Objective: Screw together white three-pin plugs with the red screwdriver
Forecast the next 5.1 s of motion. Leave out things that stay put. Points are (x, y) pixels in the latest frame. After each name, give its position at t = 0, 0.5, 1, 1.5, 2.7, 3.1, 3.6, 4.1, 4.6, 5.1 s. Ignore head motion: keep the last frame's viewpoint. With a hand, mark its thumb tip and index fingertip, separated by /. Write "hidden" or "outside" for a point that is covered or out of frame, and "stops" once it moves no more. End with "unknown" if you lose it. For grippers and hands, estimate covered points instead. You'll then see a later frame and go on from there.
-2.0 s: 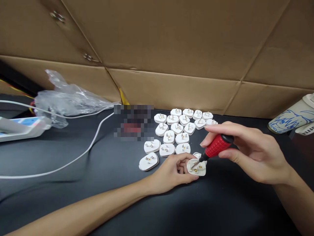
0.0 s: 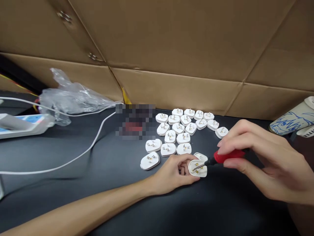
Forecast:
red screwdriver: (220, 157) (222, 156) (221, 151) (223, 157) (225, 155) (222, 157) (223, 161) (227, 158) (226, 151) (223, 151)
right hand: (225, 158)/(219, 158) (226, 153)/(230, 161) (224, 147)/(218, 149) (223, 150)/(218, 154) (223, 144)/(232, 157) (222, 156)/(222, 158) (223, 164)/(221, 166) (225, 159)/(233, 164) (221, 150)/(225, 153) (223, 156)/(225, 155)

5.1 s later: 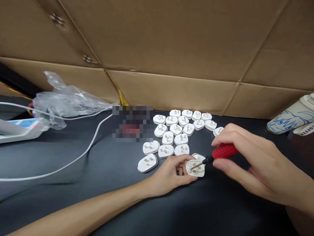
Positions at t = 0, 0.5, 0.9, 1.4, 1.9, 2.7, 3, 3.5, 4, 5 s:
red screwdriver: (218, 153) (221, 154) (219, 156) (222, 148) (223, 141) (200, 170) (200, 171) (221, 156) (212, 170) (205, 168)
left hand: (198, 179)/(198, 165) (198, 179)/(198, 166) (198, 179)/(198, 166) (198, 179)/(199, 166) (198, 179)/(198, 166) (197, 178)/(194, 174) (196, 178)/(192, 174) (197, 178)/(197, 166) (194, 180)/(194, 169) (197, 182)/(192, 175)
right hand: (218, 158)/(220, 156) (221, 143)/(224, 152) (218, 156)/(216, 156) (215, 147)/(222, 145) (214, 147)/(220, 130) (194, 173)/(195, 175) (197, 173)/(197, 176) (215, 158)/(211, 164) (211, 175)/(211, 177) (205, 167)/(185, 175)

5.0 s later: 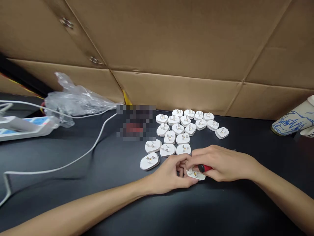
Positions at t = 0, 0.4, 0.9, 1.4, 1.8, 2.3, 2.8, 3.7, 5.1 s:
red screwdriver: (206, 168) (200, 174) (241, 147) (226, 147) (215, 154) (206, 160) stops
white three-pin plug base: (196, 174) (195, 177) (194, 167) (194, 165) (194, 167) (193, 170) (192, 169) (193, 169) (195, 173)
left hand: (197, 182)/(192, 175) (197, 186)/(194, 177) (196, 178)/(195, 166) (194, 175)/(196, 161) (194, 175)/(196, 162) (198, 177)/(197, 167) (197, 175)/(196, 166) (196, 175)/(195, 167) (192, 180)/(198, 171)
right hand: (205, 167)/(185, 174) (205, 166)/(196, 180) (218, 146)/(221, 150) (207, 155)/(210, 156) (195, 163)/(198, 165) (191, 168)/(192, 170) (189, 167)/(191, 170) (189, 165)/(190, 169) (194, 167)/(201, 171)

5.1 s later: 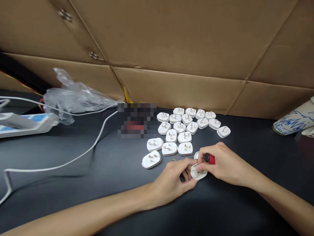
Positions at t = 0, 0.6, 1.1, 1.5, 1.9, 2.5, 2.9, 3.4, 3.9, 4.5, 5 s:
red screwdriver: (210, 159) (206, 163) (207, 159) (214, 155) (265, 140) (228, 145) (228, 145) (238, 139) (236, 141) (235, 140) (234, 138)
white three-pin plug base: (198, 172) (196, 173) (197, 170) (199, 172) (197, 175) (198, 175) (199, 176) (201, 179) (202, 182) (201, 176) (201, 177)
small brass screw: (208, 171) (208, 171) (208, 171) (208, 171) (208, 171) (208, 171) (208, 169) (208, 161) hidden hidden hidden
left hand: (195, 178)/(200, 170) (194, 176)/(199, 172) (199, 177)/(200, 168) (200, 180)/(201, 171) (195, 186)/(199, 176) (195, 186)/(202, 174) (196, 186)/(205, 173) (198, 191)/(209, 175) (200, 194)/(211, 173) (199, 186)/(208, 165) (198, 188)/(208, 166)
right hand: (197, 166)/(204, 170) (198, 166)/(203, 171) (196, 170)/(203, 170) (201, 161)/(201, 159) (253, 129)/(260, 141) (213, 146)/(226, 157) (214, 146)/(228, 157) (224, 136)/(239, 148) (222, 136)/(234, 149) (221, 139)/(233, 151) (219, 136)/(230, 146)

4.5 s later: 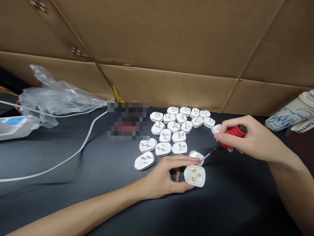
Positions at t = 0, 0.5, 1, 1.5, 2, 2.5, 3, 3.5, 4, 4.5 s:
red screwdriver: (227, 139) (227, 137) (233, 136) (227, 137) (225, 138) (229, 137) (229, 135) (239, 139) (238, 147) (235, 148)
right hand: (214, 138)/(226, 149) (212, 135)/(223, 144) (217, 132)/(229, 144) (212, 136)/(224, 145) (211, 138)/(223, 146) (215, 137)/(228, 147) (214, 136)/(227, 144) (236, 147)/(241, 142) (240, 152)/(244, 149) (234, 154)/(239, 152)

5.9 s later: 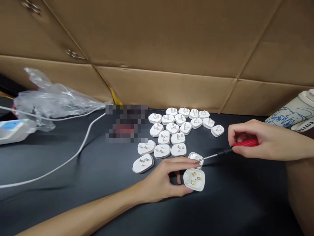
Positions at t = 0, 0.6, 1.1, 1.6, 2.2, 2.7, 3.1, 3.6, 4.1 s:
red screwdriver: (236, 147) (221, 123) (216, 127) (215, 128) (217, 132) (217, 132) (216, 130) (216, 133) (216, 134)
right hand: (232, 151)/(239, 152) (217, 126)/(219, 119) (210, 132)/(213, 123) (210, 133)/(212, 124) (217, 139)/(214, 122) (219, 138)/(212, 120) (213, 133)/(210, 115) (219, 135)/(207, 115) (218, 138)/(209, 118)

